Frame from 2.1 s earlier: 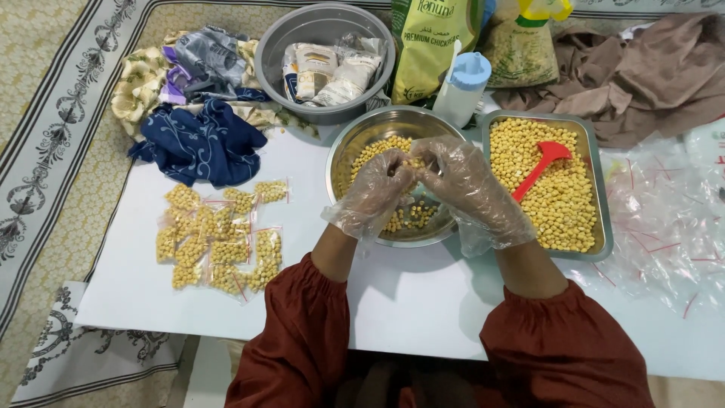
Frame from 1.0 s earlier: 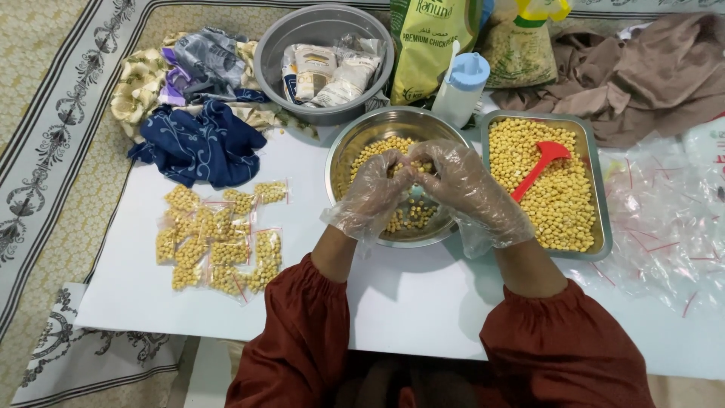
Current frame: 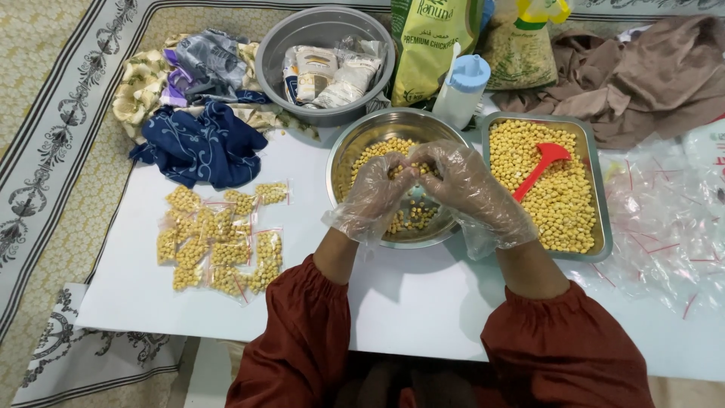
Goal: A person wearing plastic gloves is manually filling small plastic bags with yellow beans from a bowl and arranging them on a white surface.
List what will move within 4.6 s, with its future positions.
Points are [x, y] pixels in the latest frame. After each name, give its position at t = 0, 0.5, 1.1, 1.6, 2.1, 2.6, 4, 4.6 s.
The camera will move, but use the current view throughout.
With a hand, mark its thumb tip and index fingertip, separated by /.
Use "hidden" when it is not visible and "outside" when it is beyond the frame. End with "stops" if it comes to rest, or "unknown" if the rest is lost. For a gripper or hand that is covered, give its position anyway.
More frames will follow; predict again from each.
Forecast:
left hand: [421, 173]/[417, 173] [418, 172]/[423, 179] [415, 183]/[417, 151] [407, 144]/[410, 159] [413, 145]/[409, 157] [412, 150]/[410, 160] [409, 147]/[413, 161] [419, 179]/[424, 171]
right hand: [417, 174]/[410, 163] [425, 171]/[420, 166] [422, 162]/[421, 162] [432, 154]/[426, 152] [417, 157]/[419, 151] [425, 158]/[425, 154] [424, 169]/[426, 169] [416, 168]/[418, 164]

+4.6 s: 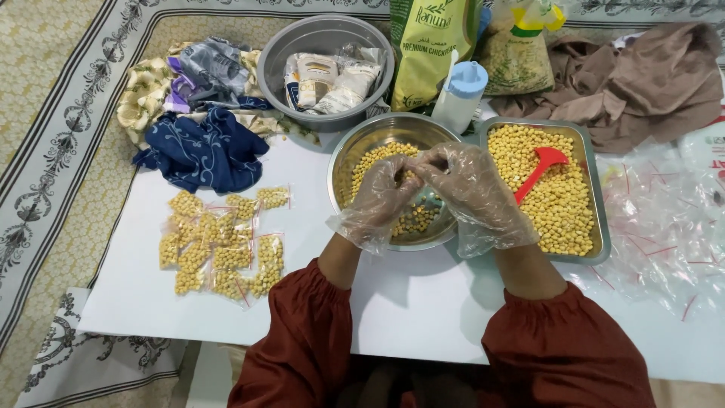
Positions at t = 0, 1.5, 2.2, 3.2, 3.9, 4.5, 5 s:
small zip bag filled with yellow beans: [411, 176] [408, 186] [290, 219] hidden [266, 221] stops
small clear zip bag: hidden hidden hidden hidden hidden [692, 230] [627, 200]
left hand: [418, 183]/[423, 176] [390, 185]/[392, 191] [255, 223]/[260, 223] [295, 232]/[292, 219] [704, 234]/[706, 223] [683, 249]/[669, 231] [620, 198]/[609, 176]
right hand: [415, 173]/[417, 169] [417, 188]/[417, 178] [285, 221]/[291, 207] [333, 247]/[329, 242] outside [699, 234]/[703, 234] [670, 187]/[668, 178]

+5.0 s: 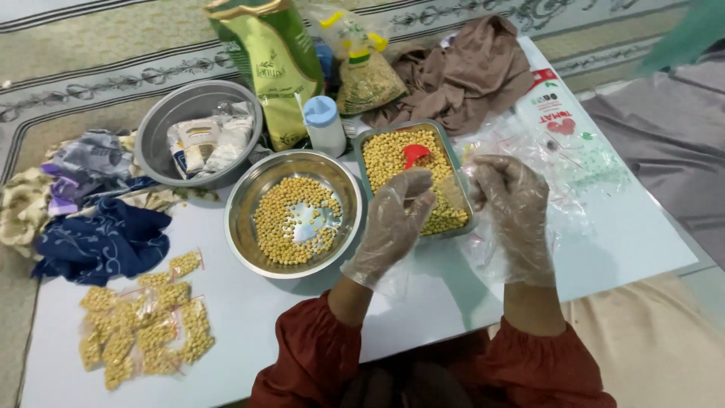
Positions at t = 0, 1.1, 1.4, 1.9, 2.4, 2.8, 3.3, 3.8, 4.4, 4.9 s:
small clear zip bag: [455, 190] [238, 190] [243, 197] [248, 195] [247, 193] [259, 188] [251, 193] [258, 194] [259, 193] [267, 194]
left hand: [435, 194]/[428, 176] [238, 185]/[244, 188] [234, 181]/[246, 191] [239, 183]/[252, 193] [238, 198]/[237, 168] [249, 191]/[253, 187] [245, 190]/[254, 185] [249, 191]/[258, 183] [244, 191]/[255, 182] [247, 196]/[251, 184]
right hand: [479, 170]/[477, 163] [228, 200]/[228, 186] [241, 198]/[242, 188] [251, 192]/[253, 197] [263, 190]/[256, 188] [279, 171]/[271, 167] [258, 186]/[258, 181] [260, 188]/[263, 185] [264, 188]/[267, 181] [276, 183]/[273, 177]

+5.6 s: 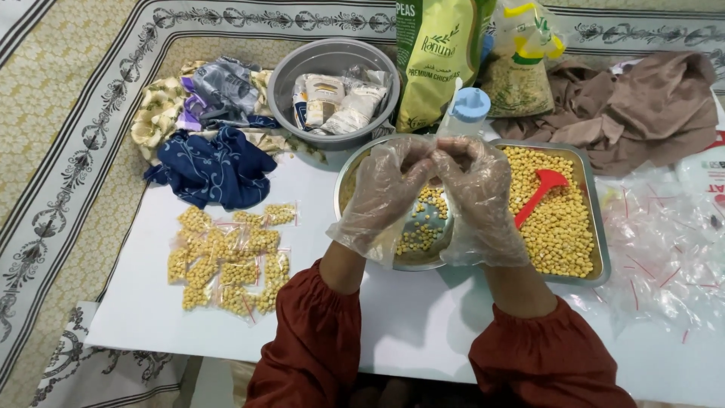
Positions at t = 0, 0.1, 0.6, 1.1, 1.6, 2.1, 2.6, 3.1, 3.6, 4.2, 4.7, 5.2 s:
left hand: [429, 163]/[435, 154] [426, 160]/[433, 154] [422, 157]/[431, 158] [420, 163]/[429, 164] [424, 168]/[428, 164] [423, 169]/[428, 168] [425, 168]/[429, 165] [422, 162]/[426, 162] [426, 164]/[430, 163] [424, 168]/[428, 169] stops
right hand: [433, 156]/[438, 146] [434, 155]/[437, 146] [435, 158]/[430, 151] [441, 163]/[431, 158] [434, 165]/[432, 158] [424, 167]/[424, 161] [434, 161]/[432, 164] [434, 164]/[429, 162] [431, 162]/[432, 157] [432, 163]/[430, 160] [431, 165]/[427, 160] [425, 169]/[425, 159]

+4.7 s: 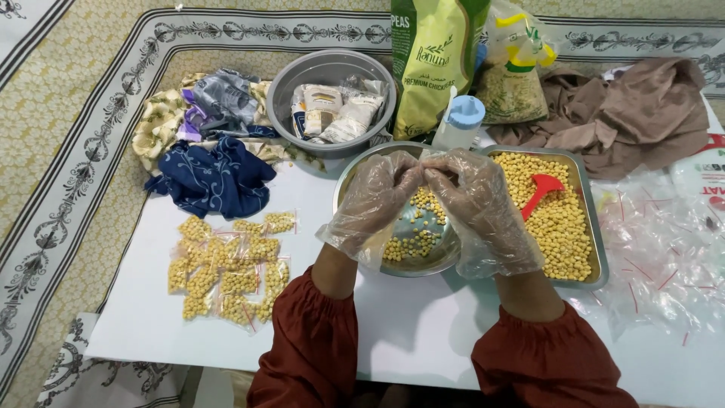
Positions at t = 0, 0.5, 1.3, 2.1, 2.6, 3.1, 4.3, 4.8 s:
small clear zip bag: [423, 167] [420, 166] [422, 167] [424, 171] [409, 177] [407, 180] [405, 184] [386, 189]
left hand: [419, 175]/[422, 176] [420, 171]/[421, 176] [421, 174]/[423, 175] [422, 177]/[419, 186] [430, 193]/[424, 155] [423, 193]/[419, 167] [420, 191]/[432, 163] [397, 182]/[374, 181]
right hand: [424, 171]/[420, 165] [418, 174]/[418, 165] [428, 173]/[421, 166] [430, 170]/[424, 170] [422, 183]/[413, 179] [407, 179]/[416, 173] [403, 188]/[406, 186] [421, 191]/[414, 170]

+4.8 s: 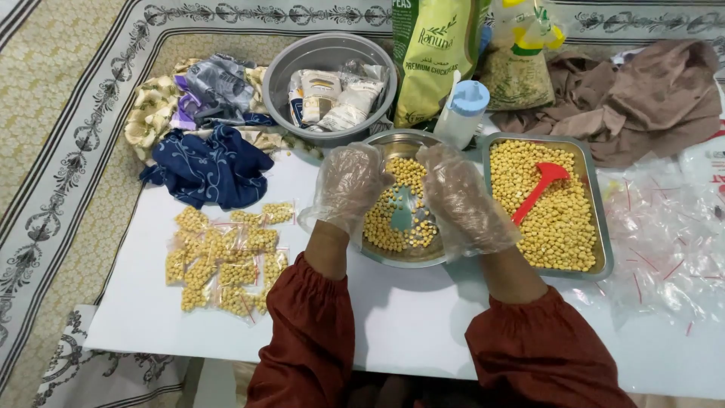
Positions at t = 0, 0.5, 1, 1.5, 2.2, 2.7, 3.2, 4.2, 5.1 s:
small clear zip bag: [387, 179] [401, 185] [404, 185] [396, 190] [398, 184] [389, 181] [405, 190] [404, 183] [399, 191]
left hand: [399, 171]/[375, 171] [405, 186]/[389, 181] [411, 191]/[397, 183] [400, 193]/[379, 186] [414, 190]/[408, 176] [400, 160]/[375, 163] [410, 199]/[392, 196] [413, 186]/[392, 186] [404, 195]/[387, 193]
right hand: [423, 181]/[416, 159] [418, 195]/[418, 188] [415, 165]/[410, 161] [415, 197]/[412, 196] [397, 189]/[390, 189] [395, 207]/[387, 192] [421, 180]/[415, 185] [421, 192]/[416, 176] [403, 189]/[407, 177]

